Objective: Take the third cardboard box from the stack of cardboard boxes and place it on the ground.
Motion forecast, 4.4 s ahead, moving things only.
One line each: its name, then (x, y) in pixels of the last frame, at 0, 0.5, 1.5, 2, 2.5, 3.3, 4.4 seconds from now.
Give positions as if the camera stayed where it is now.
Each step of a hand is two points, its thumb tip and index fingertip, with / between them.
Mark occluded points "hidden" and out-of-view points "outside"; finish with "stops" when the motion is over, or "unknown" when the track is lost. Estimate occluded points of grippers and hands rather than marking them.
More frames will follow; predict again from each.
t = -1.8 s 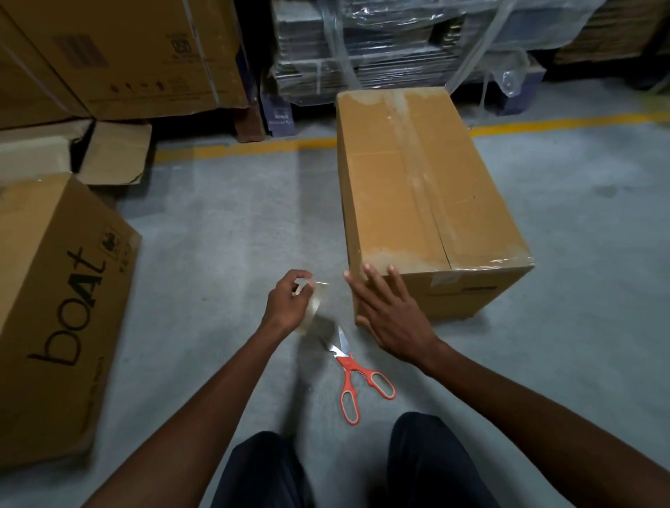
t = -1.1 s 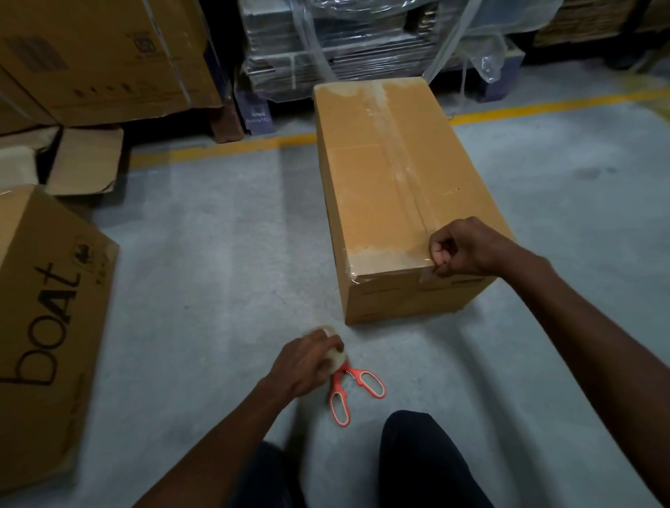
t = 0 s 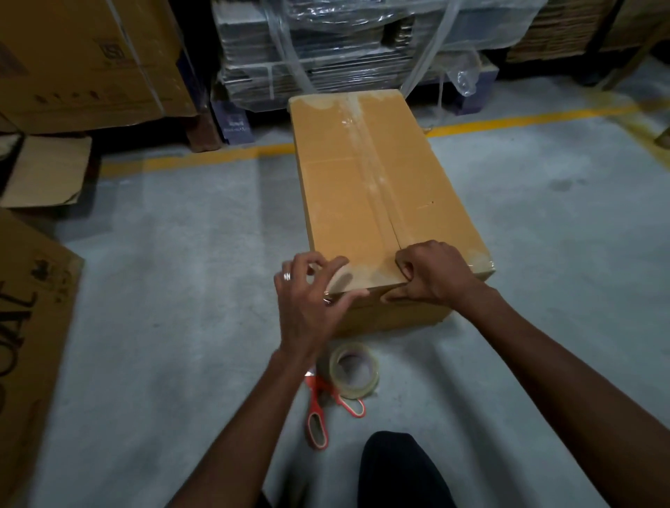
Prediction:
taped brown cardboard box: (382, 207) (382, 207) (371, 207) (179, 267) (148, 239) (142, 228) outside
left hand: (364, 288)/(341, 268) (323, 298)/(330, 276) (334, 265)/(300, 254) (104, 347)/(91, 328) (77, 346)/(70, 348) (56, 372)/(53, 357) outside
right hand: (383, 301)/(415, 275) (475, 288)/(479, 272) (449, 239)/(450, 246) (266, 311)/(281, 315) (223, 328)/(261, 324) (215, 324)/(252, 314) (33, 506)/(76, 432)

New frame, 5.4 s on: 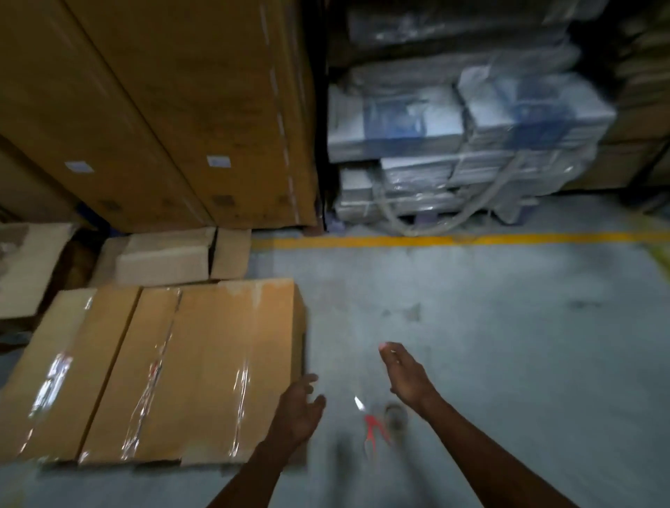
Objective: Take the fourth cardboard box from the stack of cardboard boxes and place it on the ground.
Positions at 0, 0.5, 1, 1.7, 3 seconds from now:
left hand: (323, 404)/(316, 392) (500, 44)/(487, 37) outside outside outside
right hand: (382, 347)/(379, 351) outside outside outside outside

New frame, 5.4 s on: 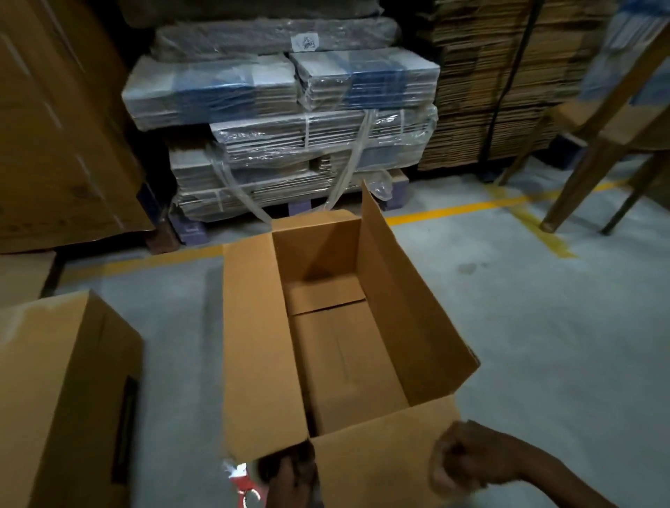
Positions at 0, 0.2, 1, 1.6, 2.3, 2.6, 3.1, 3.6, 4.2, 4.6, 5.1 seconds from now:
brown cardboard box with loose flaps: (340, 340) (336, 340) (355, 317) (357, 318) (343, 335) (344, 330) (361, 349) (367, 338) (366, 340) (367, 339) (371, 333)
right hand: (443, 464)/(438, 473) (420, 381)/(402, 360) (423, 388)/(422, 354) (393, 466)/(356, 411) (386, 396)/(386, 368) (394, 404)/(377, 382) (440, 408)/(421, 387) (421, 385)/(421, 367) (418, 378)/(429, 372) (452, 370)/(460, 358) (532, 374)/(535, 379)

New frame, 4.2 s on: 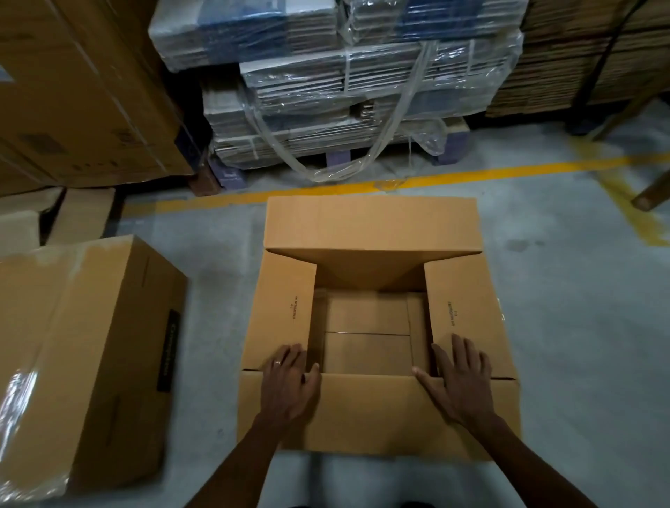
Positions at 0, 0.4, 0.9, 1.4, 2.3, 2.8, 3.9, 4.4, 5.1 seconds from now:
roll of clear packing tape: (285, 410) (285, 410) (285, 410) (285, 410) (285, 410) (285, 410) (300, 418) (301, 421) (269, 358)
brown cardboard box with loose flaps: (375, 319) (372, 320) (373, 318) (371, 301) (376, 299) (405, 319) (417, 316) stops
left hand: (314, 366)/(305, 358) (267, 384)/(233, 370) (216, 387)/(212, 375) (316, 342)/(288, 317) (296, 329)/(246, 307) (298, 338)/(285, 323) (314, 441)/(309, 424) (314, 457)/(314, 444) (281, 392)/(276, 382)
right hand: (417, 369)/(435, 361) (453, 371)/(469, 356) (542, 396)/(546, 399) (456, 344)/(460, 343) (504, 209)/(472, 235) (469, 293)/(489, 286) (360, 322)/(361, 310) (329, 421)/(332, 428) (278, 380)/(291, 345)

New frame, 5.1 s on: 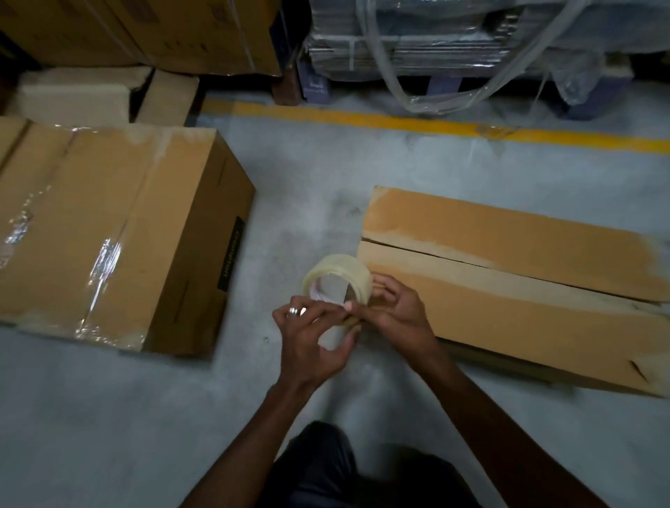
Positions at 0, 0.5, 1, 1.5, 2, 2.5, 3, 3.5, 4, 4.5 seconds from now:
roll of clear packing tape: (338, 287) (418, 243) (458, 259) (477, 272) (504, 276) (530, 274) (515, 285) (478, 299) (438, 247) (446, 243)
left hand: (348, 323)/(347, 312) (408, 216)/(407, 226) (424, 242)/(425, 247) (502, 293)/(455, 234) (466, 249)/(460, 252) (491, 232)/(469, 220) (469, 251)/(471, 250) (407, 263)/(416, 266) (334, 229)/(337, 230) (330, 235)/(334, 233)
right hand: (348, 311)/(365, 280) (422, 270)/(437, 219) (435, 289)/(460, 225) (452, 299)/(456, 257) (489, 333)/(479, 261) (476, 300)/(482, 255) (472, 313)/(476, 265) (456, 326)/(458, 288) (429, 275)/(445, 244) (452, 260)/(456, 241)

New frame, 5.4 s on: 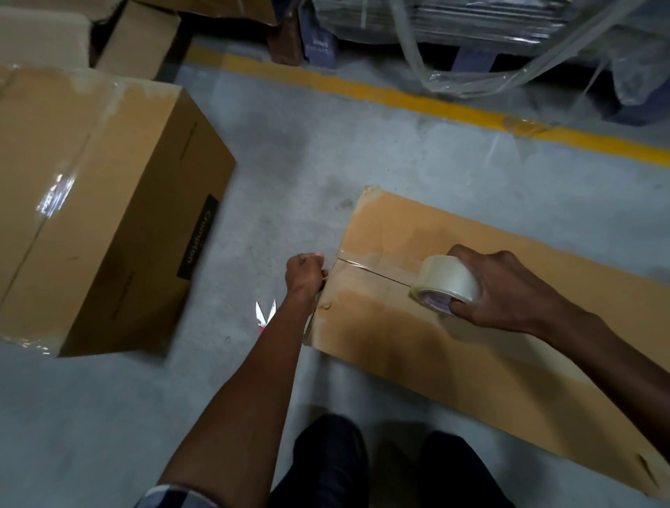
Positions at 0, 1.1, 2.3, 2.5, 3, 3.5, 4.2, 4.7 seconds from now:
roll of clear packing tape: (445, 284) (429, 294) (554, 376) (558, 380) (524, 356) (546, 372) (634, 423) (663, 436)
left hand: (322, 259)/(330, 264) (331, 266)/(326, 247) (389, 329)/(385, 270) (413, 347)/(423, 281) (500, 432)/(458, 323) (525, 441)/(460, 322) (533, 446)/(467, 319) (539, 458)/(528, 332)
right hand: (438, 305)/(445, 271) (424, 312)/(444, 279) (562, 409)/(552, 362) (567, 413)/(550, 362) (532, 392)/(535, 348) (547, 406)/(563, 373) (630, 456)/(647, 414) outside/(659, 435)

